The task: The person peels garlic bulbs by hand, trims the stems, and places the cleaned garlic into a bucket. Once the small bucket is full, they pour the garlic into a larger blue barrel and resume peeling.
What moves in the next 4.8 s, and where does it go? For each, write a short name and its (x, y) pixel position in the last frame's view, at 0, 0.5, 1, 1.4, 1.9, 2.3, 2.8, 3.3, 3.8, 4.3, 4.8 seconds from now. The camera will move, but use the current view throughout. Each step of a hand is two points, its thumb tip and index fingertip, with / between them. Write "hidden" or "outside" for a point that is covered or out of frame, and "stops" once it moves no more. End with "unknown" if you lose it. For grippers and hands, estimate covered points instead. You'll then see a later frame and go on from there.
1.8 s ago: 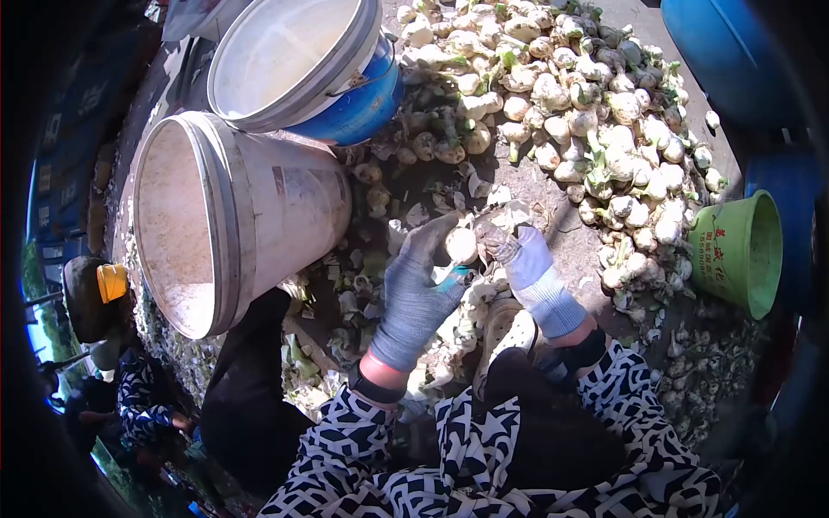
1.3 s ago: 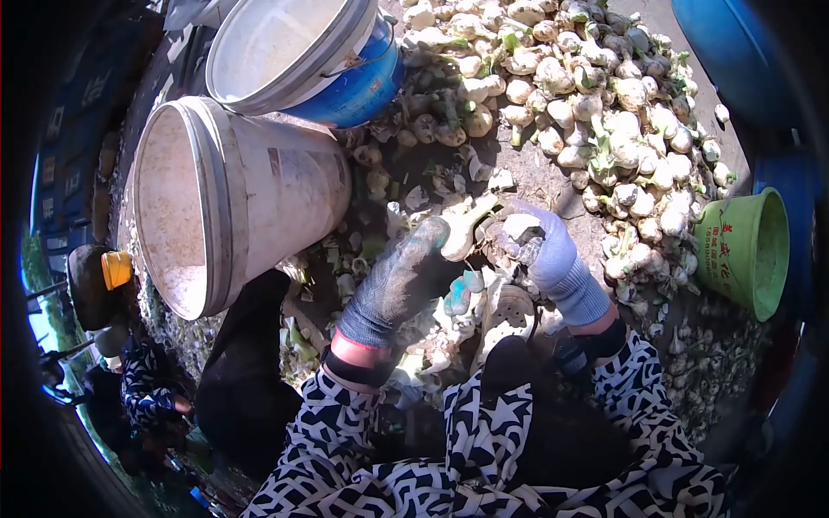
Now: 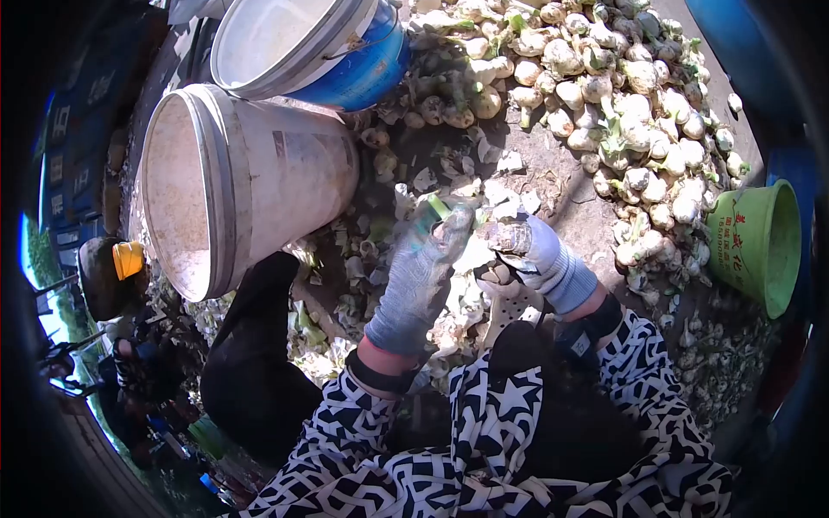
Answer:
small garlic bulb: (456, 233) (381, 213) (206, 1) hidden hidden hidden hidden hidden hidden hidden hidden
small garlic bulb with long stem: hidden hidden hidden (373, 183) (405, 187) (417, 205) (426, 237) (406, 235) (395, 241) (395, 255) (383, 233)
left hand: (461, 237)/(460, 199) (356, 197)/(381, 167) (199, 116)/(254, 75) (380, 202)/(358, 167) (394, 193)/(399, 168) (393, 175)/(417, 176) (418, 205)/(443, 189) (393, 201)/(429, 163) (367, 197)/(406, 158) (396, 224)/(407, 170) (347, 186)/(394, 155)
right hand: (487, 233)/(473, 243) (514, 378)/(479, 359) (420, 186)/(415, 176) (389, 167)/(384, 155) (434, 177)/(433, 171) (453, 208)/(444, 214) (499, 242)/(472, 239) (443, 263)/(464, 248) (440, 232)/(448, 251) (430, 255)/(440, 264) (414, 246)/(420, 215)

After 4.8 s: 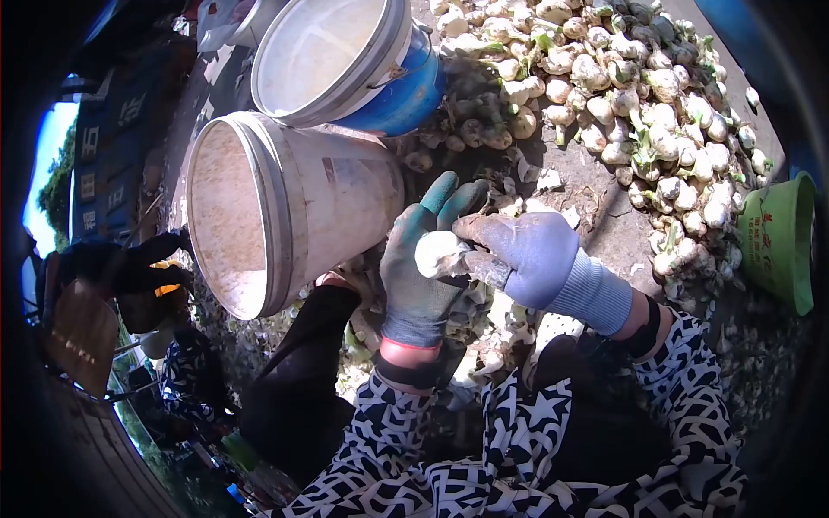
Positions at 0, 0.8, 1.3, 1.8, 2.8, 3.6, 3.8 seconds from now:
small garlic bulb with long stem: (439, 254) (298, 8) hidden hidden hidden hidden hidden
garlic bulb with green stem: hidden hidden (520, 181) (493, 212) (427, 215) (421, 227) (199, 235)
left hand: (404, 210)/(445, 180) (305, 131)/(360, 102) (534, 211)/(493, 151) (505, 227)/(502, 190) (401, 188)/(438, 176) (377, 203)/(402, 192) (184, 228)/(147, 222)
right hand: (469, 265)/(473, 236) (534, 157)/(536, 140) (531, 160)/(530, 154) (534, 205)/(522, 204) (574, 399)/(549, 366) (542, 274)/(544, 266) (528, 176)/(525, 165)

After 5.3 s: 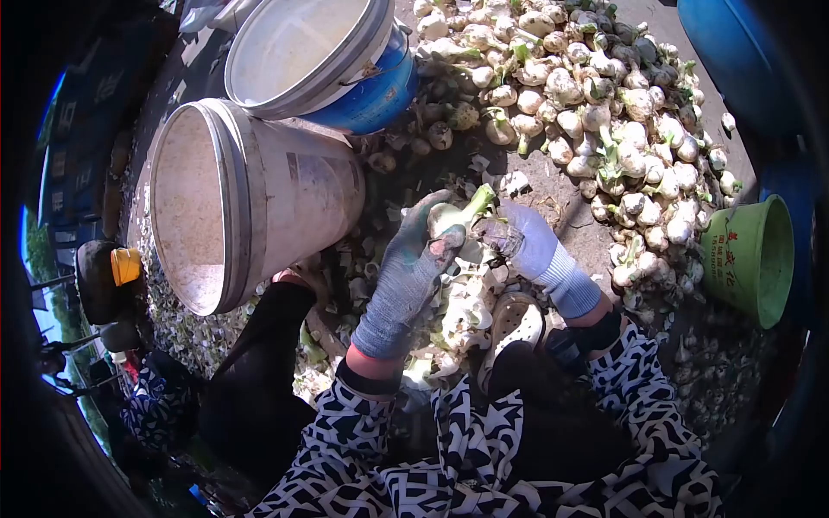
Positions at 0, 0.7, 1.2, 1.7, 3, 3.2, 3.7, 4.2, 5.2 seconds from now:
garlic bulb with green stem: (449, 224) (443, 247) hidden hidden (462, 240) (462, 238) (428, 232) (157, 240) hidden
large garlic bulb with thin stem: (500, 131) (500, 131) (500, 131) (500, 131) (500, 131) (500, 131) (500, 131) (500, 131) (446, 227)
left hand: (446, 224)/(453, 200) (448, 251)/(442, 216) (421, 210)/(467, 201) (438, 245)/(442, 237) (468, 267)/(467, 235) (466, 262)/(459, 235) (386, 246)/(404, 220) (157, 309)/(129, 288) (445, 237)/(429, 209)
right hand: (472, 231)/(470, 221) (482, 266)/(464, 260) (529, 280)/(524, 266) (571, 234)/(571, 207) (502, 255)/(495, 243) (500, 247)/(500, 236) (499, 270)/(501, 253) (503, 160)/(513, 143) (475, 225)/(459, 219)

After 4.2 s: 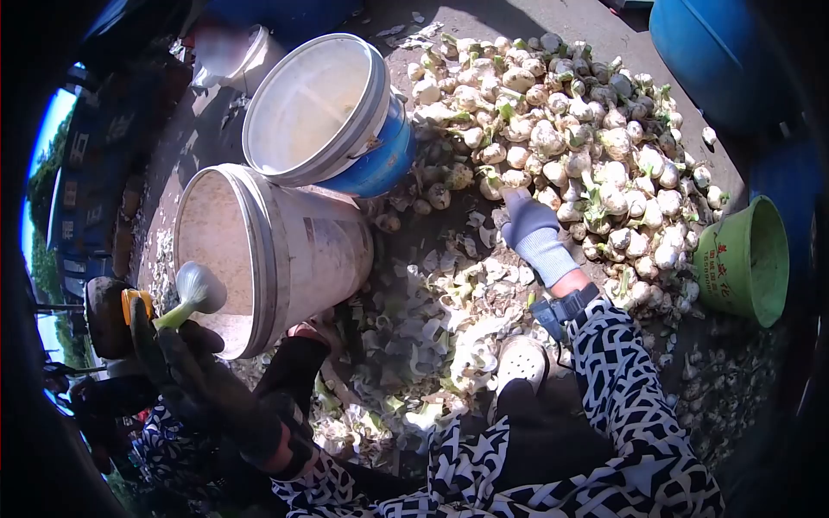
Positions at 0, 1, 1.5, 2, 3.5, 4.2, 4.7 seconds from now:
large garlic bulb with thin stem: (492, 186) (446, 280) (435, 292) (399, 287) (374, 328) (378, 310) (214, 276)
garlic bulb with green stem: (516, 180) (516, 180) (516, 180) (516, 180) (516, 180) (516, 180) (495, 216)
left hand: (195, 346)/(171, 325) (445, 289)/(430, 266) (441, 283)/(437, 261) (371, 268)/(393, 242) (341, 287)/(397, 228) (357, 270)/(401, 230) (191, 278)/(149, 262)
right hand: (495, 216)/(503, 199) (468, 277)/(456, 273) (451, 290)/(430, 285) (460, 351)/(469, 323) (428, 351)/(433, 347) (453, 393)/(446, 383) (510, 192)/(503, 169)

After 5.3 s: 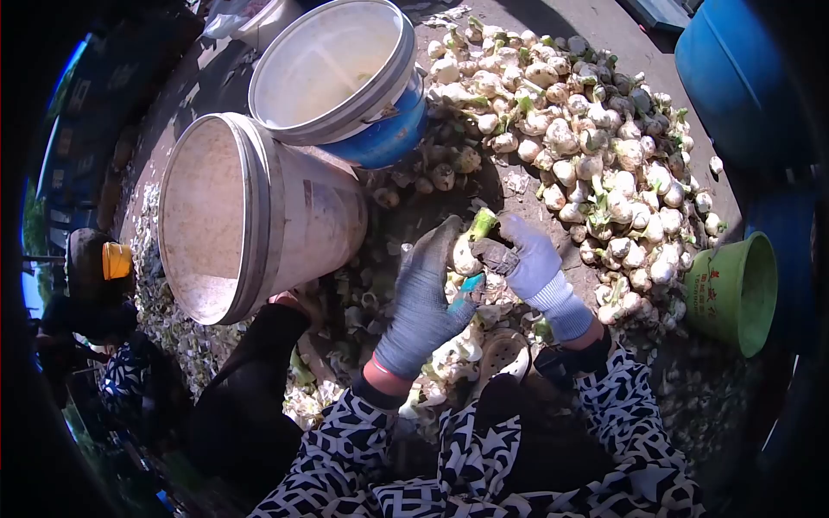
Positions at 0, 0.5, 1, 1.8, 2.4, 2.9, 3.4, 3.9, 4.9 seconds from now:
garlic bulb with green stem: (468, 253) (452, 273) (446, 281) (432, 263) hidden hidden hidden hidden hidden
large garlic bulb with thick green stem: (466, 161) (466, 161) (466, 161) (466, 161) (464, 209) (462, 248) (441, 266) (438, 289) (403, 267)
left hand: (473, 278)/(444, 219) (468, 300)/(454, 253) (467, 286)/(457, 258) (389, 236)/(416, 212) (382, 246)/(323, 188) (468, 269)/(436, 216) (434, 259)/(434, 235) (465, 295)/(461, 255) (376, 232)/(428, 202)
right hand: (479, 246)/(479, 232) (488, 258)/(472, 250) (487, 273)/(458, 266) (435, 316)/(441, 310) (467, 166)/(475, 158) (470, 231)/(483, 247) (485, 261)/(470, 259) (504, 261)/(502, 267) (474, 332)/(466, 287)

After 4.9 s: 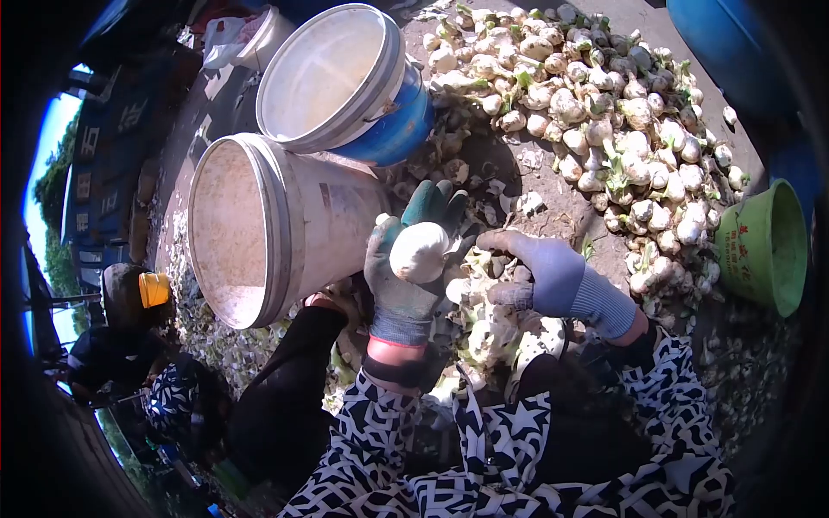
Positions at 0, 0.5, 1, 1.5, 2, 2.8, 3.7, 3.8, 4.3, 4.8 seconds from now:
large garlic bulb with thick green stem: (420, 253) (423, 221) (466, 222) (460, 235) (462, 252) (175, 250) hidden hidden hidden hidden
garlic bulb with short stem: (455, 171) (455, 171) (455, 171) (455, 171) (455, 171) hidden (454, 248) (452, 250) (433, 254) (405, 259)
left hand: (383, 219)/(433, 186) (391, 216)/(419, 193) (439, 217)/(449, 224) (429, 227)/(435, 226) (455, 244)/(446, 235) (213, 293)/(272, 217) (456, 258)/(423, 214) (437, 255)/(421, 215) (394, 221)/(408, 216) (360, 233)/(381, 226)
right hand: (490, 307)/(480, 263) (481, 308)/(466, 299) (466, 255)/(500, 232) (531, 207)/(529, 195) (488, 264)/(505, 258) (467, 189)/(464, 167) (459, 232)/(469, 226) (460, 228)/(464, 225) (468, 245)/(463, 269) (536, 306)/(516, 293)

